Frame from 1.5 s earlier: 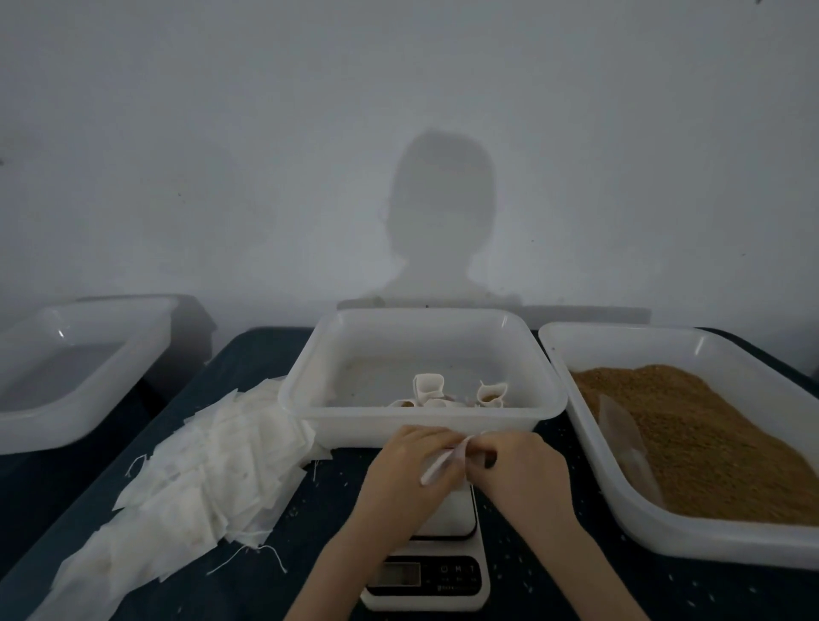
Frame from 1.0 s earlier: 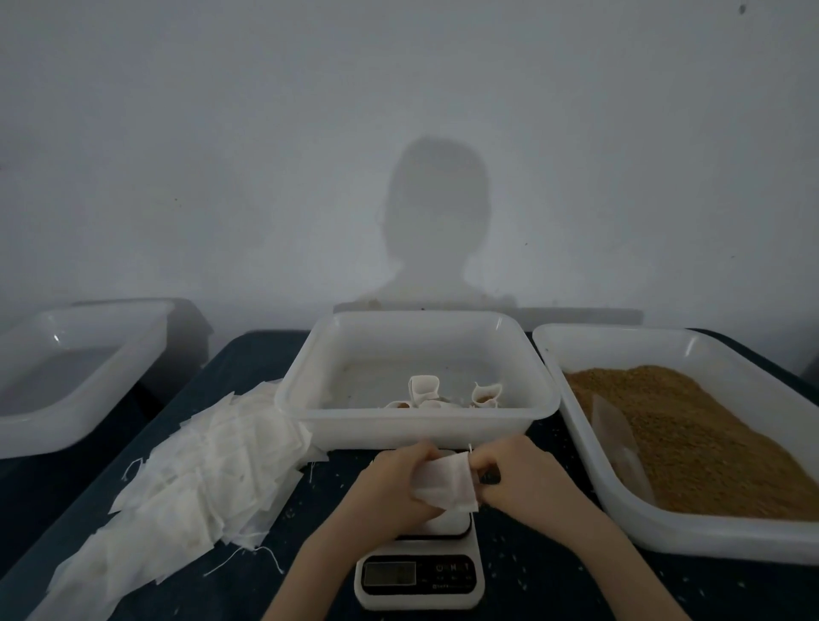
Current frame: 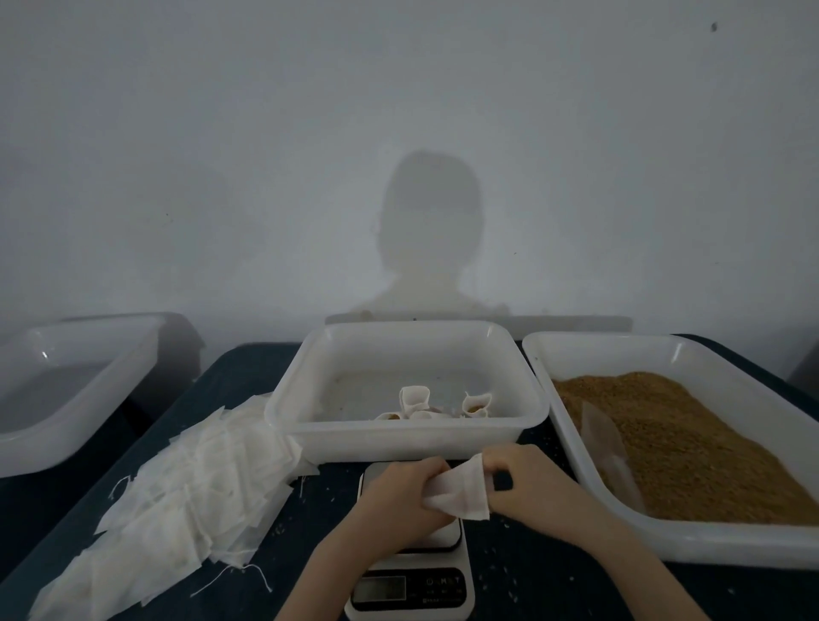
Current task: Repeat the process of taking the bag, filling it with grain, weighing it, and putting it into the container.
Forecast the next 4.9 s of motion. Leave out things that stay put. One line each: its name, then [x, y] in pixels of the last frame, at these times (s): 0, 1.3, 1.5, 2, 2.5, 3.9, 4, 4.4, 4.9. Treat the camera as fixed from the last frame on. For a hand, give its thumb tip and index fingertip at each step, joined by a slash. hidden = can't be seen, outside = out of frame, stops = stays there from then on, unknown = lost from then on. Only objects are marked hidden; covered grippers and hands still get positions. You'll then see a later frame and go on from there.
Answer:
small white drawstring bag: [458, 490] [486, 468] [491, 469] [486, 485] [473, 474] [402, 454] [399, 453] [401, 455] [406, 455]
clear plastic scoop: [607, 447] [631, 428] [668, 416] [603, 418] [598, 378] [475, 447] [469, 446] [464, 446] [463, 442]
left hand: [459, 501]/[456, 492] [493, 478]/[483, 477] [501, 480]/[496, 477] [489, 491]/[473, 489] [479, 483]/[483, 470] [414, 468]/[405, 445] [417, 466]/[409, 423] [425, 475]/[420, 422] [434, 475]/[428, 438]
right hand: [458, 492]/[462, 500] [683, 431]/[681, 425] [727, 412]/[722, 412] [640, 423]/[651, 436] [636, 396]/[634, 397] [544, 445]/[516, 424] [534, 444]/[507, 422] [525, 444]/[499, 425] [518, 431]/[490, 414]

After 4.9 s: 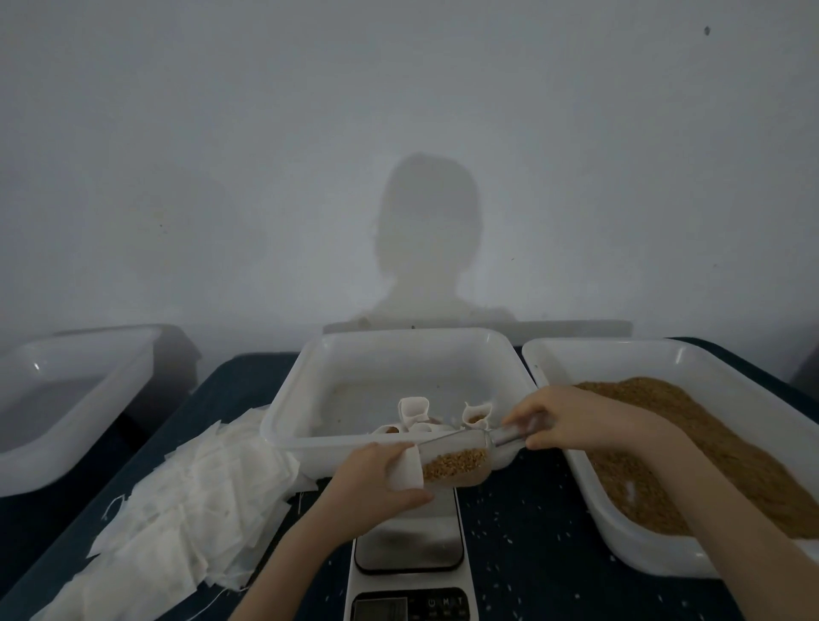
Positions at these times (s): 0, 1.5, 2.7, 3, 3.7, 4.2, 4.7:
small white drawstring bag: [406, 470] [414, 439] [409, 499] [392, 488] [392, 488] [392, 488] [375, 480]
clear plastic scoop: [463, 457] [485, 418] [608, 449] [613, 463] stops
left hand: [435, 492]/[428, 453] [437, 438]/[437, 434] [406, 486]/[424, 486] [350, 461]/[364, 457] [331, 487]/[355, 488] [334, 487]/[358, 492] [340, 490]/[360, 496]
right hand: [520, 445]/[490, 427] [534, 404]/[528, 375] [610, 442]/[636, 465] [470, 467]/[486, 498] [460, 492]/[476, 523] [450, 473]/[460, 503] [379, 455]/[392, 473]

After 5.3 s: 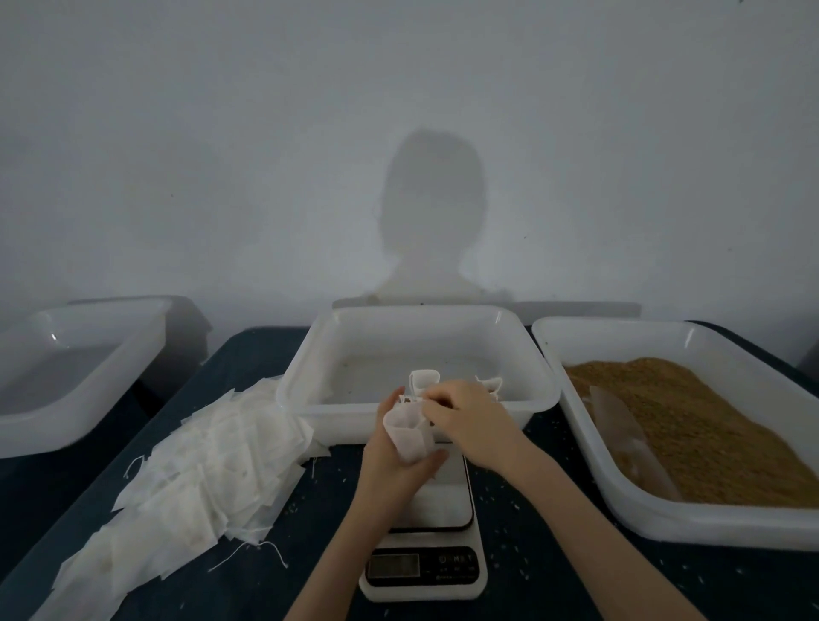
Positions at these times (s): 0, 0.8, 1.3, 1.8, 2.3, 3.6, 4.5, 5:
small white drawstring bag: [409, 431] [483, 432] [475, 439] [471, 439] [469, 443] [472, 469] [461, 447] [448, 458]
clear plastic scoop: [624, 434] [619, 423] [627, 413] [620, 411] [619, 377] [526, 435] [514, 404] [601, 382]
left hand: [450, 451]/[411, 386] [497, 439]/[498, 418] [489, 447]/[489, 436] [484, 450]/[483, 445] [481, 452]/[482, 443] [500, 482]/[491, 453] [471, 438]/[477, 411] [456, 441]/[471, 449]
right hand: [422, 403]/[442, 426] [625, 453]/[648, 460] [668, 399]/[670, 405] [668, 437]/[661, 437] [662, 414]/[648, 388] [592, 422]/[550, 416] [586, 383]/[546, 379] [631, 414]/[639, 420]

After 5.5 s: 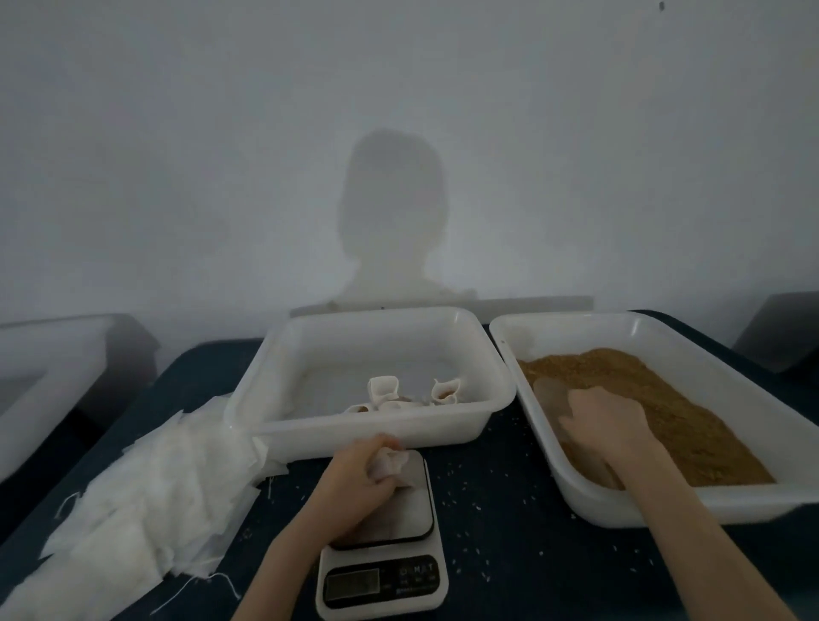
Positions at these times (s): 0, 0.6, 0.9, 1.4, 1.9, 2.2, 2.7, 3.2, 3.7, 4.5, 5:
small white drawstring bag: [390, 466] [371, 475] [371, 475] [371, 475] [360, 468] [337, 383] [346, 410] hidden hidden hidden hidden
small white drawstring bag: hidden hidden hidden hidden hidden hidden hidden hidden [174, 524] [284, 475] [315, 482]
left hand: [407, 476]/[408, 451] [330, 487]/[338, 448] [284, 469]/[300, 453] [304, 478]/[304, 459] [307, 479]/[309, 465] [309, 480]/[311, 468] [311, 482]/[316, 471] [296, 488]/[308, 477] [218, 506]/[220, 475] [272, 464]/[278, 434] [275, 479]/[276, 452]
right hand: [568, 408]/[575, 422] [451, 457]/[452, 477] [459, 459]/[455, 475] [444, 450]/[437, 450] [352, 451]/[350, 459] [340, 359]/[329, 371] [330, 399]/[322, 407] [276, 425]/[265, 432] [280, 492]/[265, 504] [325, 470]/[317, 453] [338, 474]/[329, 461]

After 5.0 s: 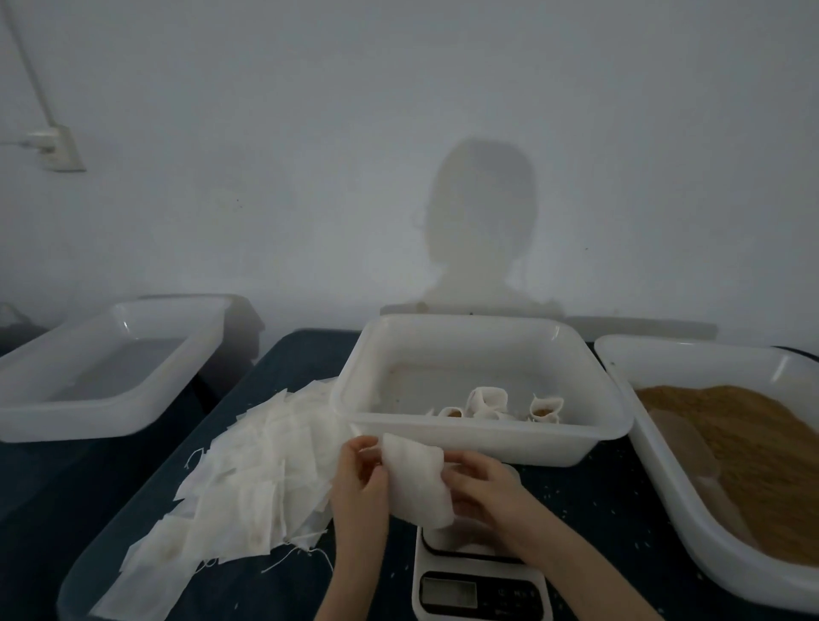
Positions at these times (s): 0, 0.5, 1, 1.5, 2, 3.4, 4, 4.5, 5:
small white drawstring bag: [416, 480] [475, 474] [473, 504] [482, 509] [512, 489] [605, 483] [606, 487] [592, 486] [582, 478]
clear plastic scoop: [692, 457] [692, 457] [692, 457] [692, 457] [692, 457] [708, 449] [755, 518] [757, 491] [708, 440]
left hand: [377, 470]/[381, 444] [478, 472]/[481, 453] [479, 463]/[478, 460] [506, 466]/[504, 467] [535, 509]/[525, 484] [623, 500]/[598, 490] [628, 500]/[598, 495] [613, 496]/[586, 490] [603, 495]/[583, 481]
right hand: [439, 477]/[429, 462] [472, 451]/[474, 443] [495, 469]/[495, 477] [502, 485]/[484, 481] [530, 481]/[553, 492] [774, 485]/[784, 486] outside/[780, 493] outside/[814, 470] [806, 445]/[765, 432]

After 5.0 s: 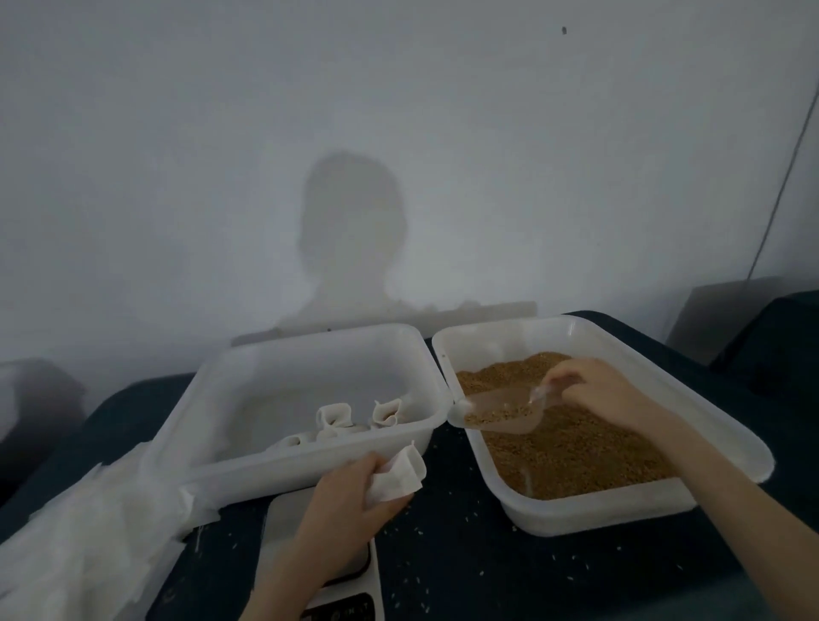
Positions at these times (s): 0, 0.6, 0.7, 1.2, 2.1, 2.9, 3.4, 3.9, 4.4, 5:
small white drawstring bag: [397, 478] [381, 475] [383, 475] [384, 477] [393, 455] [379, 449] [363, 447] [340, 490] [322, 503] [312, 511]
clear plastic scoop: [503, 410] [440, 439] [439, 440] [435, 446] [408, 392] [415, 401] [495, 382] [500, 427] [504, 439] [504, 439]
left hand: [414, 488]/[400, 480] [398, 485]/[373, 444] [401, 485]/[374, 439] [402, 479]/[386, 437] [415, 451]/[391, 458] [400, 454]/[374, 427] [357, 428]/[360, 419] [320, 474]/[334, 477] [297, 491]/[306, 505] [220, 515]/[245, 514]
right hand: [565, 396]/[538, 393] [504, 411]/[480, 412] [501, 410]/[476, 411] [493, 409]/[467, 413] [434, 329]/[431, 342] [468, 358]/[453, 356] [545, 424]/[535, 412] [523, 432]/[534, 447] [373, 472]/[386, 492] [402, 480]/[393, 501]

